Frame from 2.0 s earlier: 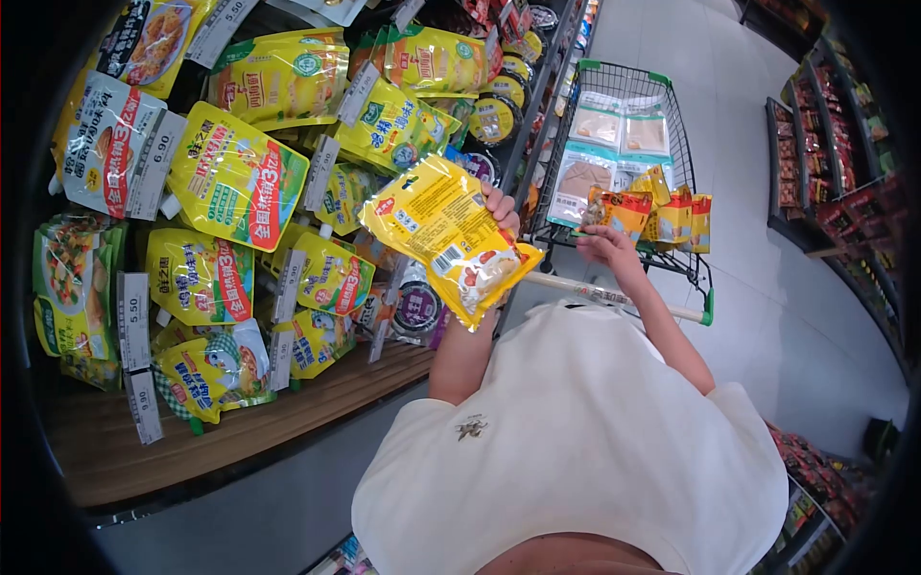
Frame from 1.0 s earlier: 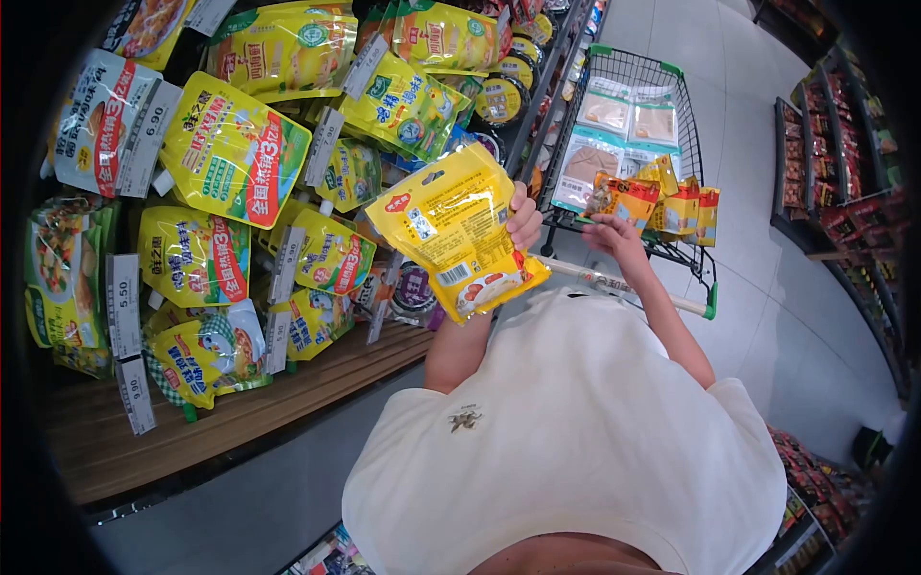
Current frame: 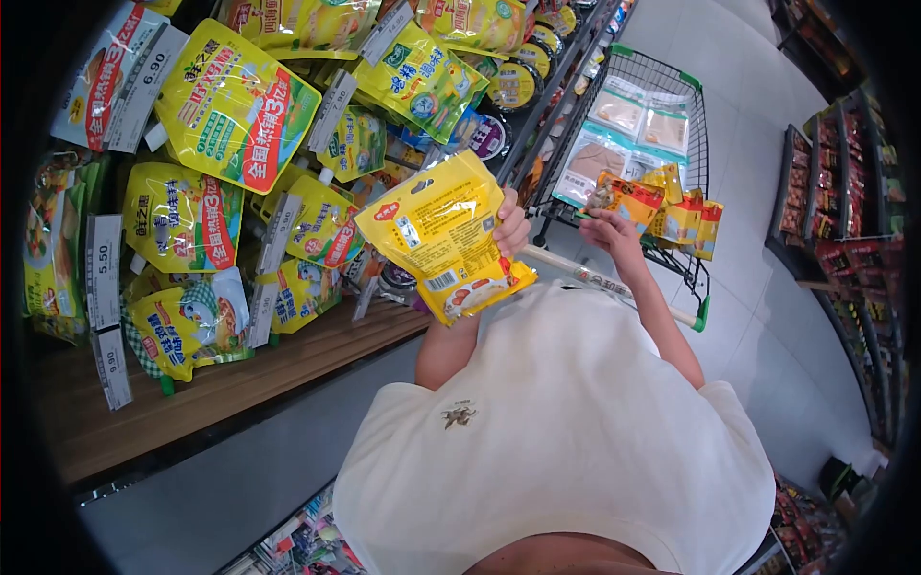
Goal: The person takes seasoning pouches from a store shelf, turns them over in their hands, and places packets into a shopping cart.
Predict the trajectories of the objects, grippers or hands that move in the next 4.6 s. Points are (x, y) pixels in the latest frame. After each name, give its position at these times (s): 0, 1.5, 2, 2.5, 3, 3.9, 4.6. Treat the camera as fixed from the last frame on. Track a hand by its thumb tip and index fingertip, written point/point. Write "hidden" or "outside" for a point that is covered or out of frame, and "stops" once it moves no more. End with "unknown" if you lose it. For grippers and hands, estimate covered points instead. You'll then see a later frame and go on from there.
yellow seasoning packet: (445, 239) (400, 286) (416, 256) (437, 254) (465, 250) (642, 210) (597, 169)
left hand: (470, 199)/(498, 216) (394, 254)/(431, 252) (414, 228)/(454, 237) (449, 218)/(482, 231) (485, 210)/(506, 212) (622, 211)/(626, 207) (524, 233)/(522, 224)
right hand: (601, 222)/(591, 213) (542, 223)/(535, 218) (559, 240)/(553, 233) (582, 237)/(575, 230) (614, 229)/(605, 224) (672, 202)/(644, 201) (603, 172)/(599, 171)

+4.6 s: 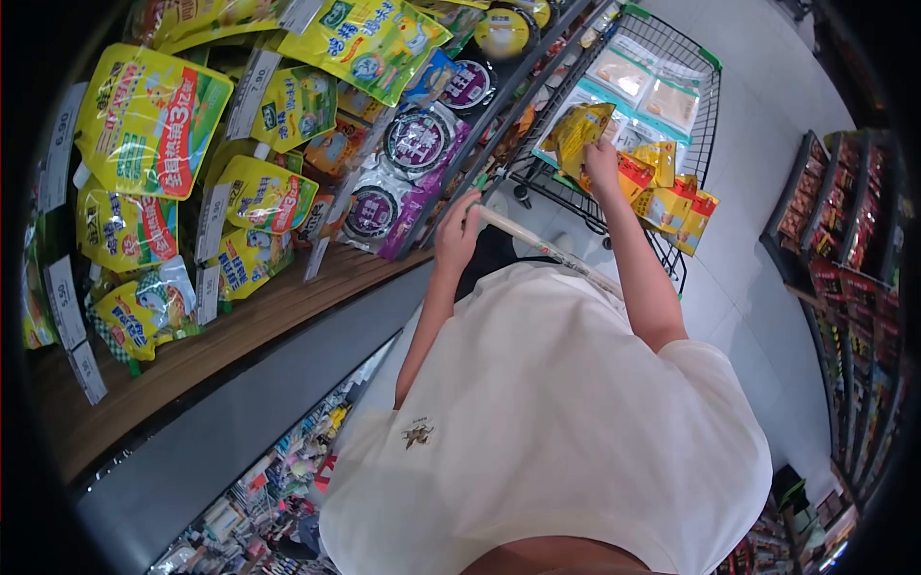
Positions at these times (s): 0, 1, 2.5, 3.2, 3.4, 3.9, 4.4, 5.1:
yellow seasoning packet: (578, 138) (578, 160) (553, 173) stops
yellow chicken seasoning pouch with green spout: (249, 262) (249, 262) (243, 265) (253, 287) (258, 295) (267, 301) (279, 304) (359, 244)
left hand: (477, 207)/(477, 195) (451, 232)/(453, 221) (242, 284)/(237, 289) (231, 301)/(230, 296) (228, 308)/(228, 301) (239, 323)/(239, 313) (258, 327)/(258, 317) (306, 264)/(317, 241)
right hand: (584, 144)/(580, 141) (596, 181)/(595, 175) (599, 213)/(594, 198) (501, 214)/(492, 202) (473, 222)/(464, 210) (439, 234)/(434, 224) (411, 261)/(402, 247) (418, 288)/(413, 244)

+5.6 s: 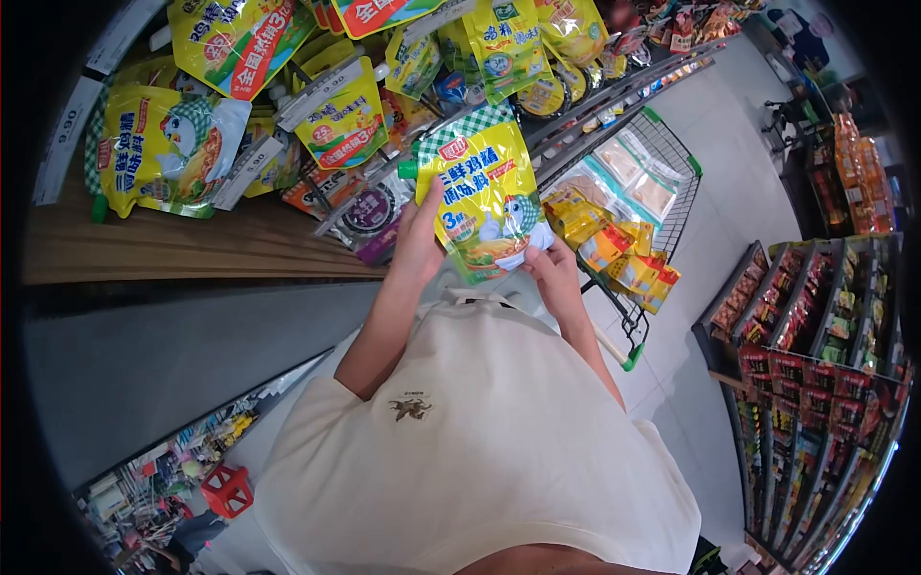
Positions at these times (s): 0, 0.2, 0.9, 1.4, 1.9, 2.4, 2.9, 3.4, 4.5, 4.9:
yellow chicken seasoning pouch with green spout: (481, 194) (481, 199) (473, 206) (466, 203) (452, 208) (391, 245) (378, 255) (386, 210) (404, 177) (400, 174)
yellow chicken seasoning pouch with green spout: hidden hidden hidden hidden (518, 186) (506, 198) (502, 207) (513, 203) (523, 206) (527, 207)
left hand: (433, 179)/(456, 168) (436, 183)/(456, 171) (433, 198)/(447, 184) (425, 198)/(415, 178) (402, 189)/(413, 177) (388, 209)/(408, 201) (388, 211)/(413, 209) (426, 158)/(436, 167) (454, 126)/(453, 132) (447, 121)/(447, 128)
right hand: (530, 249)/(522, 229) (530, 256)/(526, 232) (511, 255)/(500, 231) (514, 254)/(499, 227) (541, 233)/(521, 223) (548, 237)/(530, 222) (540, 242)/(526, 230) (540, 236)/(525, 227) unknown

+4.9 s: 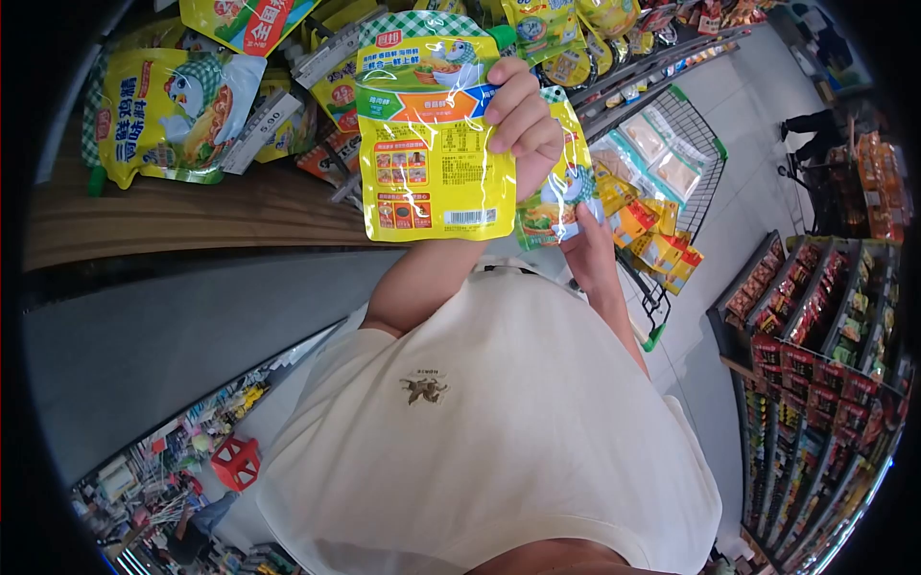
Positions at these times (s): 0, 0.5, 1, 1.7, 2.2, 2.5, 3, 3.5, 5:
yellow chicken seasoning pouch with green spout: (436, 129) (438, 134) (437, 132) (444, 125) (464, 127) (471, 131) (466, 148) (590, 160) (596, 156)
yellow chicken seasoning pouch with green spout: (561, 175) (561, 177) (560, 175) (564, 172) (574, 175) (576, 179) (574, 185) hidden (525, 191)
left hand: (490, 74)/(491, 82) (497, 80)/(497, 88) (493, 78)/(497, 87) (499, 74)/(503, 82) (522, 81)/(530, 90) (535, 88)/(541, 98) (493, 102)/(545, 112) (533, 81)/(556, 95) (586, 130)/(583, 113)
right hand: (583, 202)/(566, 189) (579, 205)/(565, 192) (579, 203)/(564, 190) (584, 200)/(569, 189) (592, 206)/(577, 192) (595, 208)/(582, 192) (593, 216)/(575, 202) (583, 221)/(570, 203) (564, 220)/(566, 193)

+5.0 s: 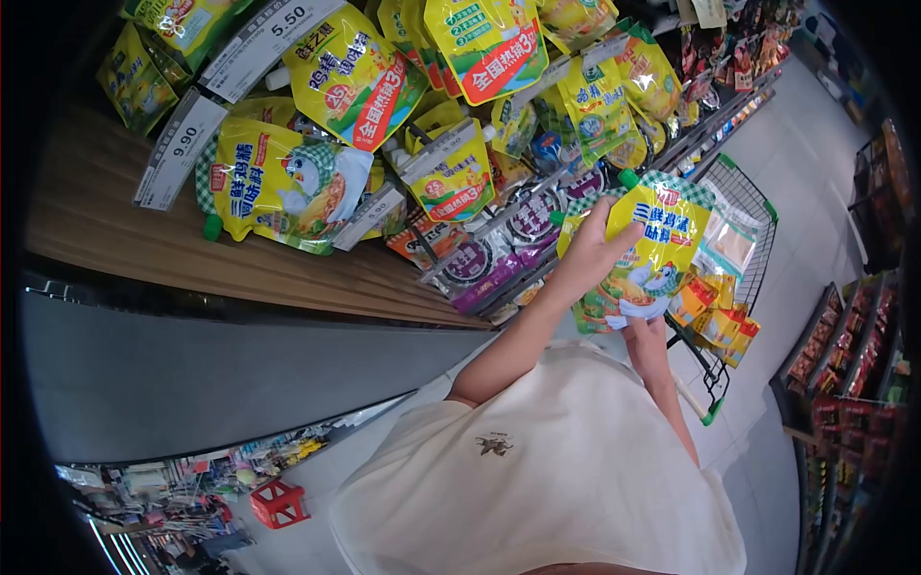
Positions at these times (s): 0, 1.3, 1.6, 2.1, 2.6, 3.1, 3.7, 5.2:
yellow chicken seasoning pouch with green spout: (651, 249) (615, 229) (642, 226) (672, 255) (723, 266) (755, 279) (767, 287) (681, 316)
yellow chicken seasoning pouch with green spout: (593, 280) hidden hidden hidden hidden hidden hidden (736, 302)
left hand: (641, 226)/(638, 210) (579, 205)/(594, 203) (611, 216)/(618, 207) (645, 256)/(647, 241) (700, 262)/(704, 249) (734, 261)/(738, 251) (748, 273)/(753, 267) (705, 301)/(708, 313)
right hand: (626, 306)/(628, 281) (616, 292)/(609, 277) (638, 297)/(634, 282) (668, 318)/(665, 302) (708, 327)/(707, 312) (735, 341)/(738, 324) (744, 344)/(745, 329) (739, 351)/(737, 342)

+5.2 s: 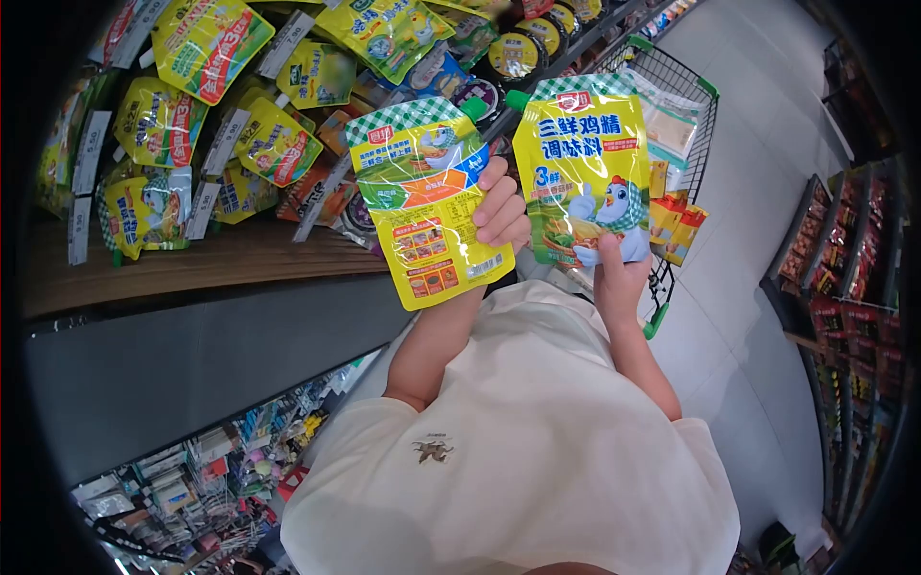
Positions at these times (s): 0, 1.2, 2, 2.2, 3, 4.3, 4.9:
yellow chicken seasoning pouch with green spout: (429, 201) (529, 183) (518, 166) (479, 185) (448, 154) (402, 87) (394, 86)
yellow chicken seasoning pouch with green spout: (583, 170) (600, 166) (590, 178) (572, 179) (606, 168) (593, 144) (576, 145)
left hand: (471, 174)/(481, 188) (472, 150)/(497, 140) (456, 157)/(472, 142) (445, 161)/(470, 154) (488, 129)/(500, 139) (435, 68)/(453, 81) (426, 69)/(441, 81)
right hand: (603, 235)/(607, 223) (586, 235)/(589, 227) (587, 237)/(582, 228) (593, 232)/(587, 223) (625, 228)/(618, 229) (566, 206)/(591, 194) (548, 200)/(574, 188)

